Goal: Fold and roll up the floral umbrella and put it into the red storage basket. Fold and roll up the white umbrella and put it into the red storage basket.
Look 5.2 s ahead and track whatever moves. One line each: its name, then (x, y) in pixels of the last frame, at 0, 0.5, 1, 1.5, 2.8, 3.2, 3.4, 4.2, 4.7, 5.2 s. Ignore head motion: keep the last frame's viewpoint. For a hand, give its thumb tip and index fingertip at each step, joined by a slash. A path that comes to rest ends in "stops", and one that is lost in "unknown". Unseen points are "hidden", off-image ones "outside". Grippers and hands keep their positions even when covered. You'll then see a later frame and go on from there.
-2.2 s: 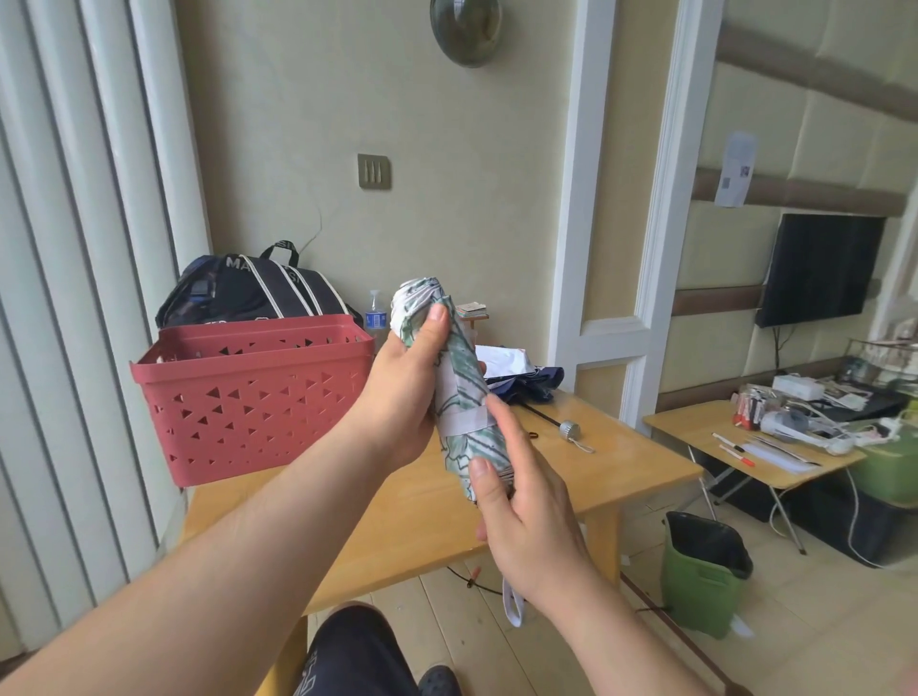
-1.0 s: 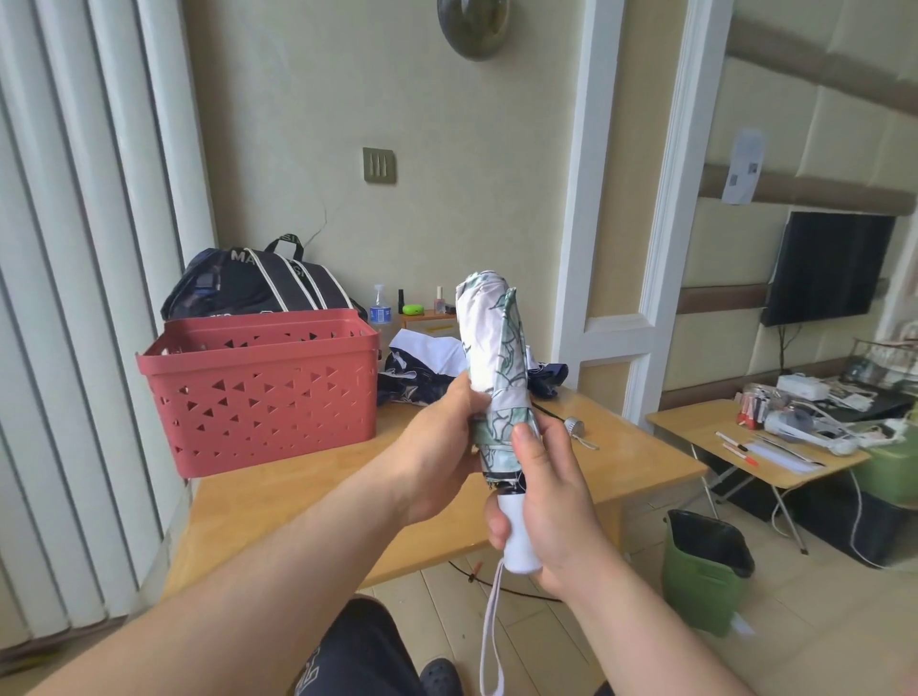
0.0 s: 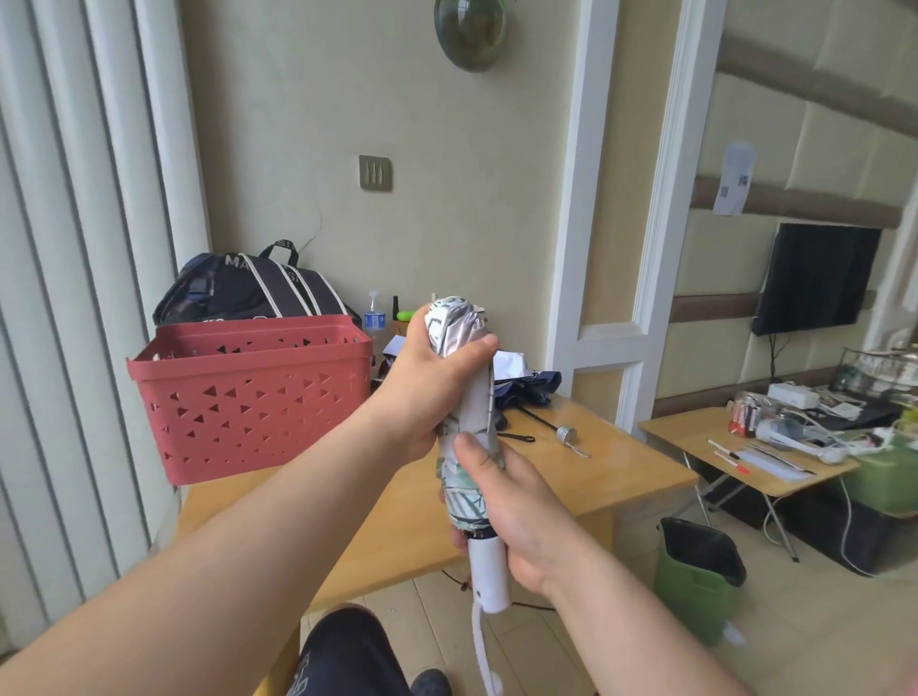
floral umbrella: (469, 431) (375, 371) (278, 282) (259, 358) (245, 375) hidden hidden hidden hidden hidden
white umbrella with black lining: (509, 364) (509, 364) (509, 364) (509, 364) (454, 338) (464, 342) (465, 323) (481, 300) (482, 239) (506, 299)
left hand: (493, 341)/(470, 319) (355, 288)/(342, 283) (223, 313)/(224, 283) (198, 392)/(197, 382) (443, 402)/(439, 384) (442, 388)/(437, 396) (446, 375)/(447, 380) (421, 425)/(436, 424) (445, 264)/(451, 273) (503, 370)/(508, 412)
right hand: (452, 435)/(443, 459) (428, 436)/(413, 450) (332, 298)/(339, 289) (313, 372)/(318, 358) (486, 407)/(479, 403) (476, 413)/(467, 411) (477, 404)/(469, 393) (532, 303)/(528, 306) (563, 274)/(558, 272) (574, 299)/(577, 292)

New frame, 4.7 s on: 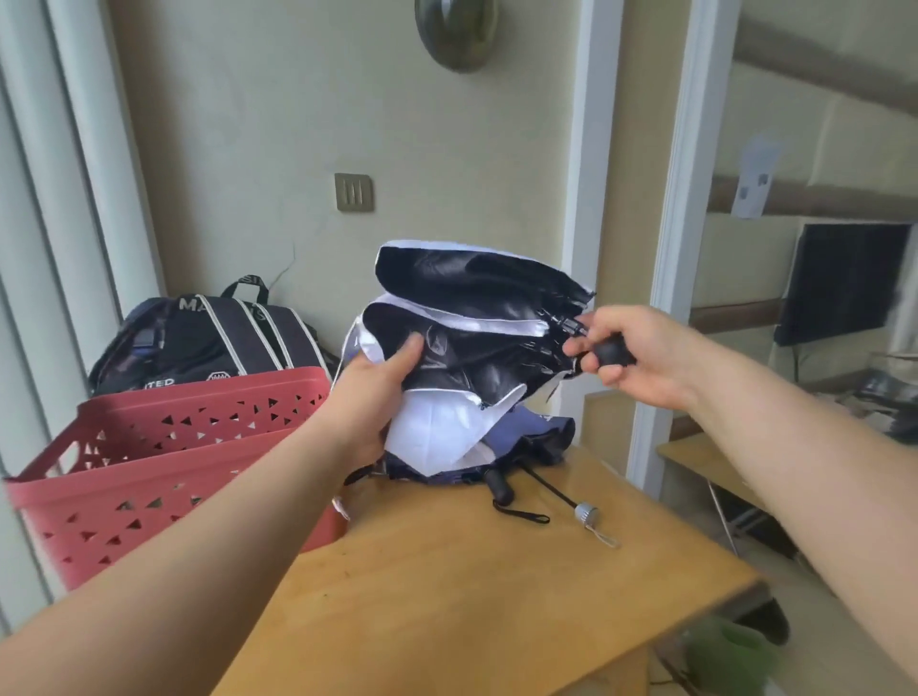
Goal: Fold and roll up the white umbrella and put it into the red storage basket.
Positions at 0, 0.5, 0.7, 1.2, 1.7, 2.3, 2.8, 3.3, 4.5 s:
white umbrella with black lining: (466, 344) (508, 390) (516, 380) (472, 428) (544, 271) (438, 500) (453, 474) (436, 482) (433, 540)
left hand: (423, 336)/(434, 342) (507, 493)/(515, 532) (450, 501)/(461, 524) (415, 333)/(429, 310) (488, 309)/(501, 285) (399, 584)/(407, 577) (439, 442)/(432, 446) (396, 514)/(386, 520) (420, 652)/(411, 572)
right hand: (583, 341)/(575, 335) (597, 366)/(600, 357) (601, 352)/(606, 345) (557, 403)/(563, 384) (600, 267)/(599, 259) (498, 534)/(494, 523) (499, 488)/(503, 475) (498, 489)/(513, 467) (424, 656)/(433, 609)

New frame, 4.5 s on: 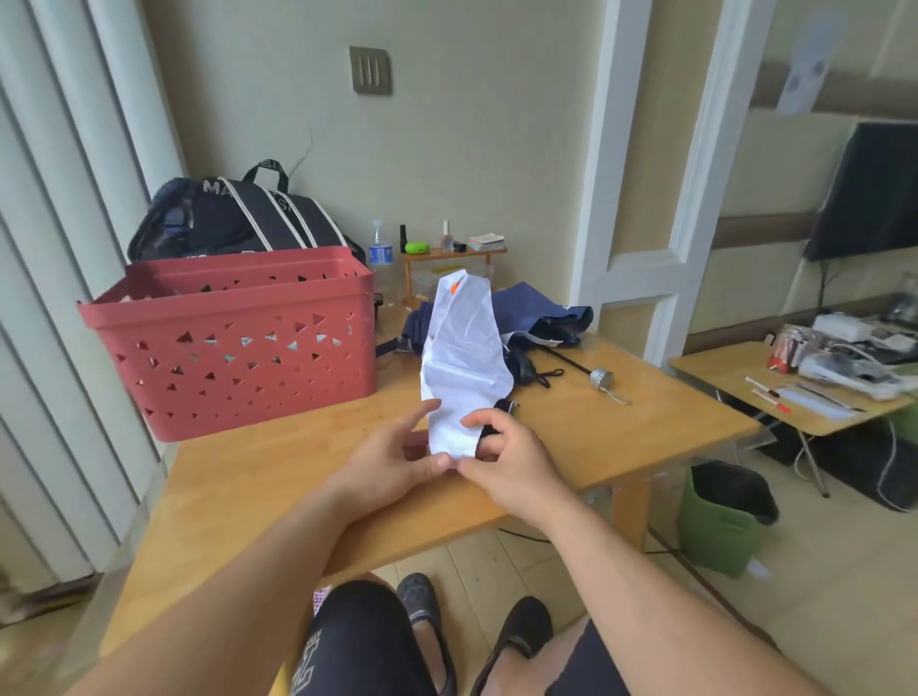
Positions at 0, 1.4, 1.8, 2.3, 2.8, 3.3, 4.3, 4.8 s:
left hand: (452, 457)/(442, 402) (447, 482)/(451, 477) (452, 499)/(457, 499) (464, 391)/(477, 387) (480, 424)/(480, 388) (490, 440)/(491, 405) (483, 471)/(486, 467) (479, 488)/(462, 421)
right hand: (456, 458)/(463, 424) (459, 485)/(461, 474) (492, 433)/(475, 431) (483, 415)/(476, 397) (517, 399)/(508, 388) (513, 383)/(498, 378) (514, 422)/(498, 418) (517, 422)/(505, 417)

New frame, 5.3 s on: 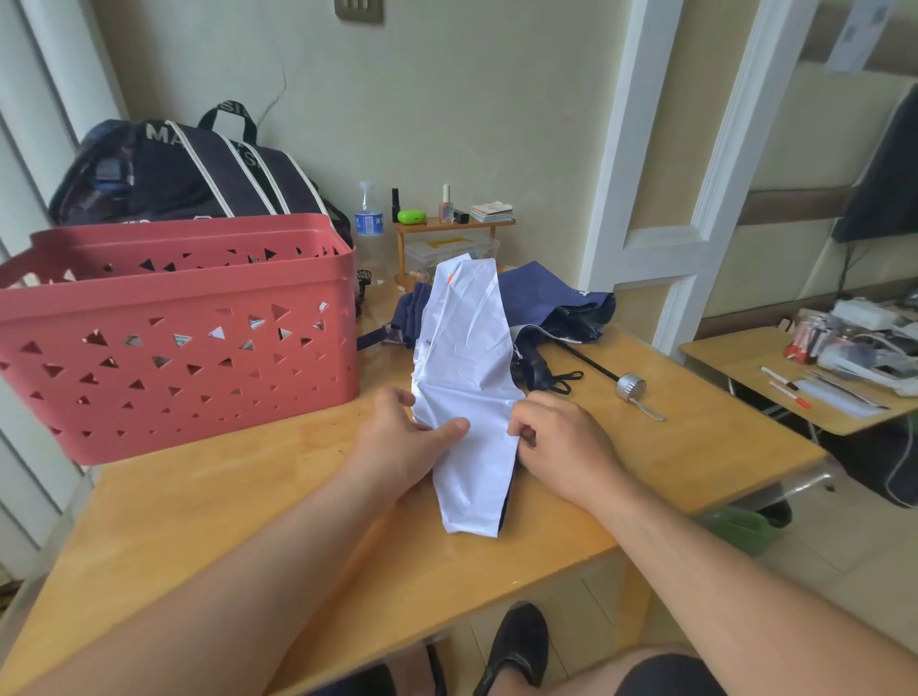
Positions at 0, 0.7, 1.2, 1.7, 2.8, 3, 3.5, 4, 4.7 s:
left hand: (466, 417)/(418, 402) (477, 457)/(437, 406) (435, 505)/(460, 508) (509, 510)/(498, 441) (496, 522)/(515, 471) (451, 376)/(447, 394) (468, 343)/(463, 355) (485, 433)/(479, 409) (443, 449)/(425, 434)
right hand: (532, 440)/(516, 437) (537, 440)/(524, 438) (540, 434)/(503, 437) (520, 425)/(499, 422) (514, 421)/(496, 410) (514, 420)/(495, 411) (509, 420)/(503, 403) (497, 391)/(504, 386) (492, 522)/(467, 469)

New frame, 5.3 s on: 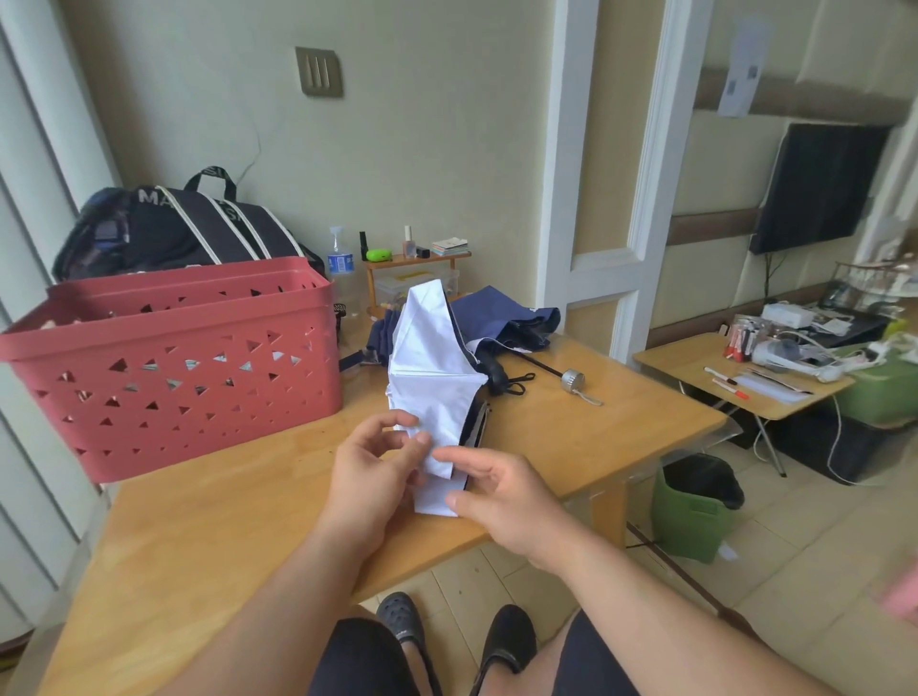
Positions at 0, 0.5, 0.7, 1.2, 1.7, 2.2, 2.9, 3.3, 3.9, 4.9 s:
left hand: (426, 437)/(419, 427) (429, 450)/(429, 429) (431, 464)/(444, 442) (433, 491)/(444, 469) (463, 442)/(455, 407) (475, 465)/(467, 426) (466, 453)/(451, 472) (465, 494)/(468, 438) (438, 504)/(453, 475) (441, 341)/(413, 293)
right hand: (446, 498)/(431, 448) (456, 487)/(448, 472) (465, 440)/(457, 429) (469, 419)/(465, 390) (490, 408)/(472, 381) (497, 419)/(470, 397) (468, 421)/(462, 404) (472, 418)/(465, 406) (454, 447)/(451, 413) (468, 390)/(484, 380)

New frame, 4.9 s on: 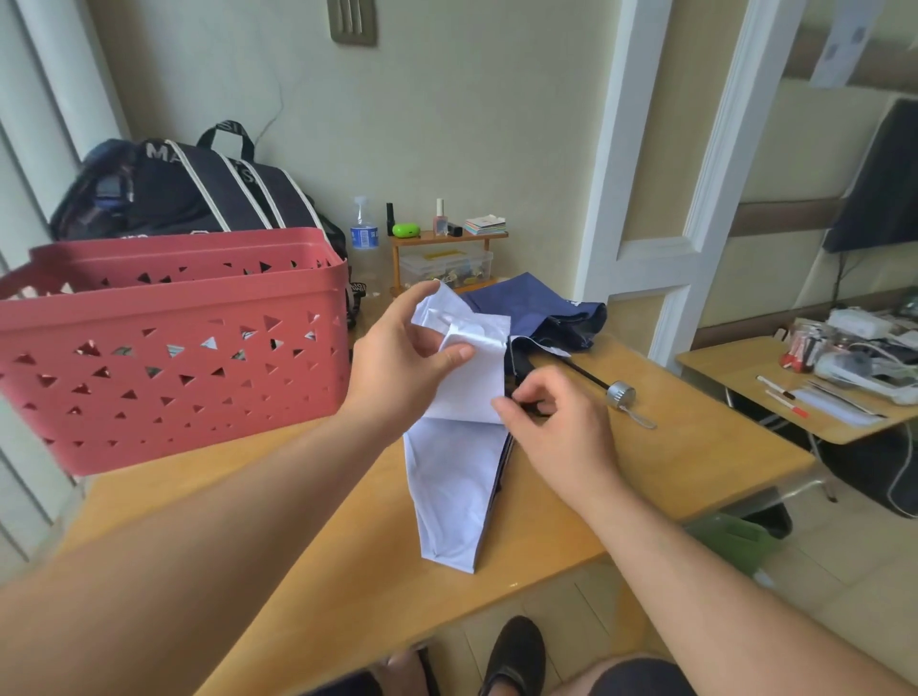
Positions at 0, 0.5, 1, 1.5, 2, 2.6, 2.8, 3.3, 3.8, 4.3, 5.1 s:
white umbrella with black lining: (465, 409) (458, 409) (450, 408) (447, 416) (453, 413) (453, 414) (443, 408) (465, 391) (455, 398) stops
left hand: (468, 345)/(438, 282) (478, 401)/(456, 329) (439, 462)/(446, 396) (432, 468)/(411, 418) (455, 487)/(432, 428) (429, 521)/(452, 510) (434, 523)/(452, 513) (475, 387)/(477, 360) (488, 463)/(487, 416) (493, 474)/(477, 417) (482, 443)/(481, 414)
right hand: (497, 406)/(518, 396) (472, 390)/(490, 352) (464, 476)/(451, 444) (450, 490)/(459, 452) (488, 503)/(475, 475) (474, 509)/(469, 514) (456, 435)/(460, 393) (450, 466)/(475, 400) (543, 419)/(515, 375) (493, 432)/(474, 396) (472, 445)/(468, 407)

